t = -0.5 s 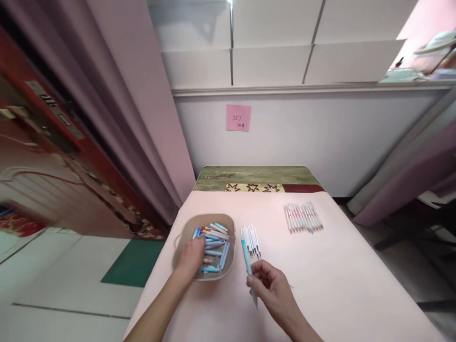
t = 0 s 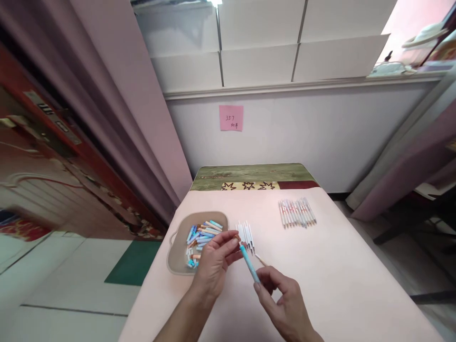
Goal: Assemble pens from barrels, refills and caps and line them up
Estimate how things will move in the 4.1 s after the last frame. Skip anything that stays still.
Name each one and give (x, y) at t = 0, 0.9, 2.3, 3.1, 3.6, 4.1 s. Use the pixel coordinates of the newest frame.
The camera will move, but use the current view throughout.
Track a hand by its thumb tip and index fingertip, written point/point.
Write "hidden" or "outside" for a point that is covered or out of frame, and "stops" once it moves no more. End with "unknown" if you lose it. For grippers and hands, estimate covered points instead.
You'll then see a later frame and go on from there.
light blue pen: (254, 273) (261, 272) (337, 252) (325, 251) stops
small brown pen topper: (239, 241) (246, 243) (323, 227) (314, 228) stops
beige pen barrel with refill: (263, 263) (263, 263) (263, 263) (263, 263) (263, 263) (256, 272)
left hand: (237, 238)/(235, 232) (246, 242)/(244, 237) (242, 264)/(239, 264) unknown
right hand: (257, 284)/(255, 285) (264, 283)/(262, 285) (341, 255)/(338, 256) (308, 249)/(310, 249) (273, 268)/(277, 269) (263, 273)/(269, 280)

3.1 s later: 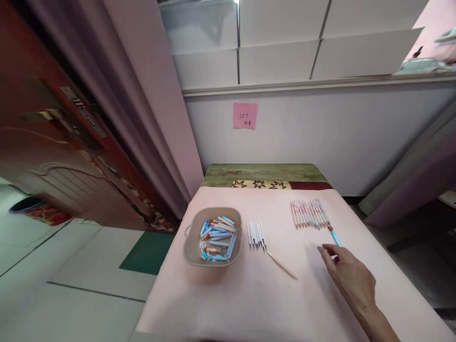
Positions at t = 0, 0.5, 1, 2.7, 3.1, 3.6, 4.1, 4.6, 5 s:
beige pen barrel with refill: (284, 267) (284, 267) (273, 267) (246, 257) (242, 247) (206, 247) (180, 259) (190, 258) (179, 264)
right hand: (323, 249)/(324, 250) (285, 266)/(289, 267) (276, 270)/(281, 277) (246, 267)/(246, 264) (244, 253)/(244, 252) (241, 252)/(242, 259) (216, 237)/(216, 236) (227, 226)/(227, 225) (223, 231)/(223, 230)

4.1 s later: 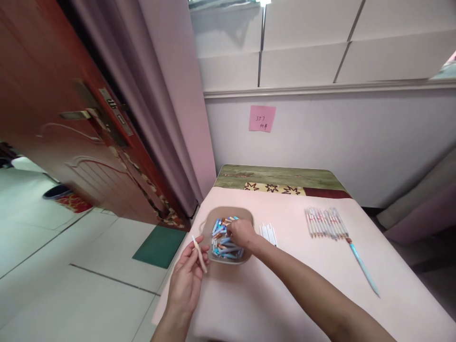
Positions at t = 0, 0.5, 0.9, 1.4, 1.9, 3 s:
beige pen barrel with refill: (200, 256) (210, 256) (199, 260) (205, 260) (208, 258) (234, 251)
left hand: (201, 249)/(201, 239) (211, 248)/(210, 245) (199, 252)/(198, 248) (206, 250)/(205, 246) (207, 249)/(207, 243) (234, 244)/(231, 240)
right hand: (231, 237)/(230, 236) (243, 227)/(242, 226) (238, 231)/(238, 230) (233, 229)/(235, 231) (230, 246)/(231, 246) (238, 259)/(237, 259)

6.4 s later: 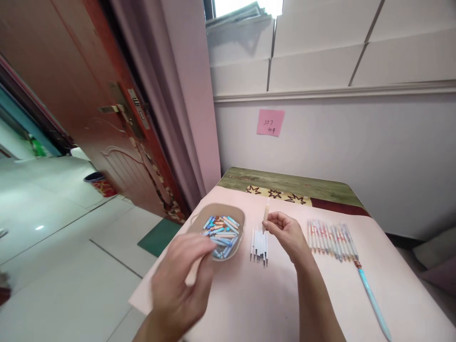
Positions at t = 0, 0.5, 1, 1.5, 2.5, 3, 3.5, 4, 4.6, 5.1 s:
beige pen barrel with refill: (266, 216) (259, 221) (264, 224) (266, 223) (262, 224) (254, 224) (248, 260) (245, 274) (262, 287) (255, 287)
orange and cream pen cap: hidden hidden hidden hidden hidden (211, 234) (216, 246) (213, 253) (197, 236) (206, 246)
translucent tub of pen parts: (217, 231) (213, 242) stops
left hand: (202, 260)/(206, 244) (222, 278)/(228, 282) (222, 280)/(225, 278) (219, 271)/(218, 270) (215, 235)/(214, 237) (214, 238)/(214, 235) (220, 250)/(218, 246) (214, 257)/(215, 251) (203, 242)/(200, 231) (209, 250)/(209, 241)
right hand: (263, 222)/(266, 222) (257, 226)/(260, 228) (264, 228)/(265, 228) (266, 228)/(267, 228) (261, 230)/(263, 230) (252, 229)/(254, 231) (248, 254)/(245, 258) (247, 273)/(240, 273) (260, 285)/(261, 288) (255, 288)/(253, 293)

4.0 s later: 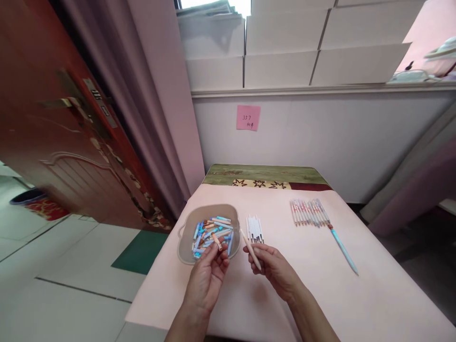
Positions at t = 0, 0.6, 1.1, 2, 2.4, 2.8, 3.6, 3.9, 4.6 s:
beige pen barrel with refill: (252, 251) (268, 259) (261, 263) (264, 264) stops
orange and cream pen cap: (217, 242) (199, 229) (209, 237) (180, 237) (173, 234) (168, 235) stops
left hand: (219, 245)/(219, 239) (207, 233)/(201, 225) (213, 239)/(211, 232) (185, 239)/(186, 236) (178, 237)/(178, 235) (173, 237)/(173, 235) stops
right hand: (254, 249)/(246, 252) (266, 257)/(266, 261) (261, 263)/(259, 268) (214, 251)/(213, 248) (217, 224)/(219, 223) (200, 250)/(208, 248) (211, 241)/(210, 244) (199, 253)/(201, 251) (204, 248)/(203, 250)

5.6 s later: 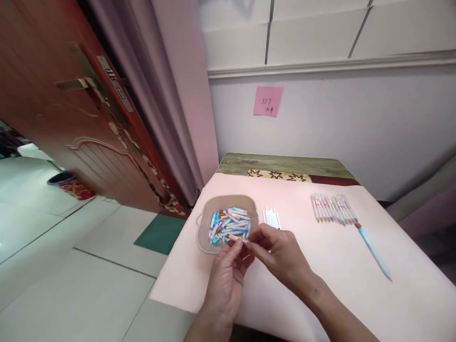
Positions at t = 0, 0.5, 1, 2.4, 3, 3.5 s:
orange and cream pen cap: (236, 238) (224, 228) (193, 226) (184, 229) (184, 227) (185, 226)
left hand: (242, 241)/(241, 236) (222, 232)/(225, 225) (199, 232)/(197, 225) (186, 233)/(185, 228) (187, 231)/(185, 227) (188, 229)/(187, 225)
right hand: (251, 244)/(247, 245) (295, 229)/(297, 234) (268, 230)/(269, 234) (224, 236)/(223, 240) (230, 228)/(228, 231) (224, 233)/(223, 237)

